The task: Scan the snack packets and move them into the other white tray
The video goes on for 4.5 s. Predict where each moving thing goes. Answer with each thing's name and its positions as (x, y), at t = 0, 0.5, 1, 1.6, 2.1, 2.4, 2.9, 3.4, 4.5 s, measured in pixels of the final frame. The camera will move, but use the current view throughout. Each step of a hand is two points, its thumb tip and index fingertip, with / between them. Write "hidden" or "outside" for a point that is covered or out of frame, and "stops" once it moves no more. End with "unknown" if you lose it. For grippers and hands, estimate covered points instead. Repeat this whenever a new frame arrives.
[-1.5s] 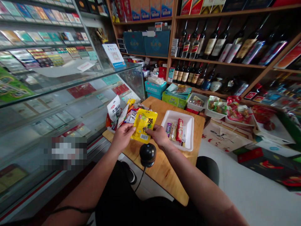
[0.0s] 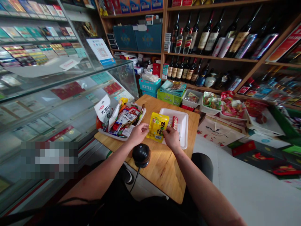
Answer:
yellow snack packet: (158, 127) (167, 126) (162, 128) stops
large white spicy-strip pouch: (114, 117) (114, 117) (114, 117) (114, 113) (115, 111) (112, 107) (127, 120) (138, 140) (123, 138)
left hand: (149, 130)/(150, 126) (159, 130)/(159, 125) (140, 132)/(141, 129) (111, 121)/(109, 120) (107, 119)/(107, 120) (101, 117)/(100, 119) (114, 132)/(116, 131) (123, 156)/(121, 155) (133, 170)/(128, 155)
right hand: (164, 131)/(163, 133) (175, 131)/(174, 127) (165, 143)/(164, 142) (162, 137)/(160, 137) (153, 136)/(151, 136) (144, 136)/(141, 136) (141, 135)/(140, 135) (148, 157)/(151, 160) (129, 183)/(125, 176)

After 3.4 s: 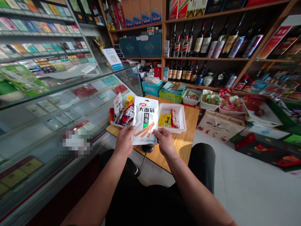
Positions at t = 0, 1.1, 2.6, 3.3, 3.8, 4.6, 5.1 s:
large white spicy-strip pouch: (145, 121) (135, 116) (151, 113) (162, 109) (175, 112) (172, 114) (172, 114)
left hand: (136, 126)/(134, 128) (144, 134)/(140, 126) (146, 123)/(145, 126) (155, 116)/(154, 118) (167, 116)/(167, 116) (124, 114)/(120, 115) (118, 110)/(118, 112)
right hand: (154, 129)/(157, 134) (141, 142)/(139, 138) (160, 123)/(160, 125) (168, 118)/(169, 120) (181, 118)/(182, 116) (181, 122)/(179, 121) (165, 120)/(163, 120)

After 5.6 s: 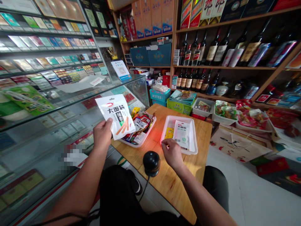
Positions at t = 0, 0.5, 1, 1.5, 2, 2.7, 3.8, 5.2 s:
large white spicy-strip pouch: (116, 116) (142, 132) (155, 131) (155, 131) (157, 132) (141, 132) (154, 125) (164, 127)
left hand: (112, 119)/(114, 119) (137, 131)/(138, 128) (97, 139)/(104, 137) (140, 222)/(144, 209) (157, 166)/(154, 151) (150, 152)/(143, 136) (150, 150)/(151, 147) (152, 140)/(153, 137)
right hand: (164, 144)/(161, 144) (158, 142)/(155, 145) (163, 141)/(160, 143) (162, 142)/(159, 142) (164, 148)/(161, 146) (144, 156)/(144, 146) (162, 138)/(162, 139) (171, 139)/(170, 140)

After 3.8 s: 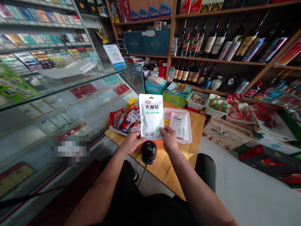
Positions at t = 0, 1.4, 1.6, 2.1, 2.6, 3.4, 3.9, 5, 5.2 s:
large white spicy-strip pouch: (151, 116) (161, 118) (168, 117) (171, 124) stops
small white square packet: hidden (140, 124) (140, 124) (140, 124) (140, 124) (130, 127) (127, 130) (140, 128) (143, 130)
left hand: (148, 139)/(149, 136) (150, 129)/(151, 127) (160, 136)/(164, 136) unknown
right hand: (160, 127)/(160, 129) (169, 129)/(167, 130) (175, 127)/(172, 127) (172, 132)/(174, 128) (173, 134)/(172, 130) (140, 126)/(138, 125) (137, 127)/(138, 125) (146, 126)/(148, 126) (150, 129)/(151, 128)

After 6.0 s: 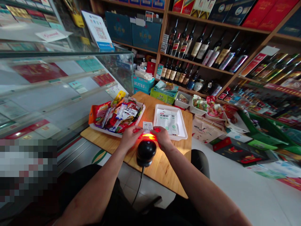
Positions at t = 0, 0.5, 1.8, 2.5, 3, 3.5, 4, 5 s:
small white square packet: (148, 127) (148, 128) (154, 128) (158, 128) stops
white rectangular packet with dark lettering: (129, 112) (129, 112) (129, 112) (129, 112) (129, 112) (134, 104) (144, 119) (152, 129)
left hand: (145, 130)/(143, 130) (146, 130)/(144, 130) (151, 129)/(151, 128) (141, 120)/(142, 120) (132, 120)/(132, 119) (130, 119)/(130, 117) (136, 122)/(137, 120) (143, 131)/(144, 129)
right hand: (151, 131)/(153, 129) (153, 131)/(154, 129) (158, 130)/(159, 128) (158, 125)/(156, 122) (133, 121)/(132, 118) (139, 105)/(136, 102) (151, 118)/(153, 118) (158, 129)/(159, 128)

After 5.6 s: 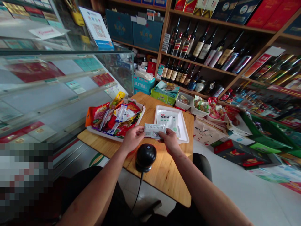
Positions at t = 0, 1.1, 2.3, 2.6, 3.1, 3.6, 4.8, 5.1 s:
white rectangular packet with dark lettering: (155, 131) (174, 133) stops
slim blue-and-white snack packet: (121, 114) (121, 114) (127, 113) (135, 114) (137, 132) (142, 134) (164, 125) (173, 125)
left hand: (146, 133)/(148, 129) (123, 121)/(123, 119) (127, 120)/(129, 119) (134, 127)/(136, 124) (133, 132)/(131, 132) (138, 132)/(136, 135) (162, 128)/(159, 124) (159, 123)/(155, 118)
right hand: (159, 132)/(160, 131) (167, 130)/(166, 126) (134, 120)/(135, 123) (138, 124)/(138, 124) (153, 133)/(151, 129) (158, 134)/(155, 132) (179, 127)/(176, 126) (182, 127)/(183, 123)

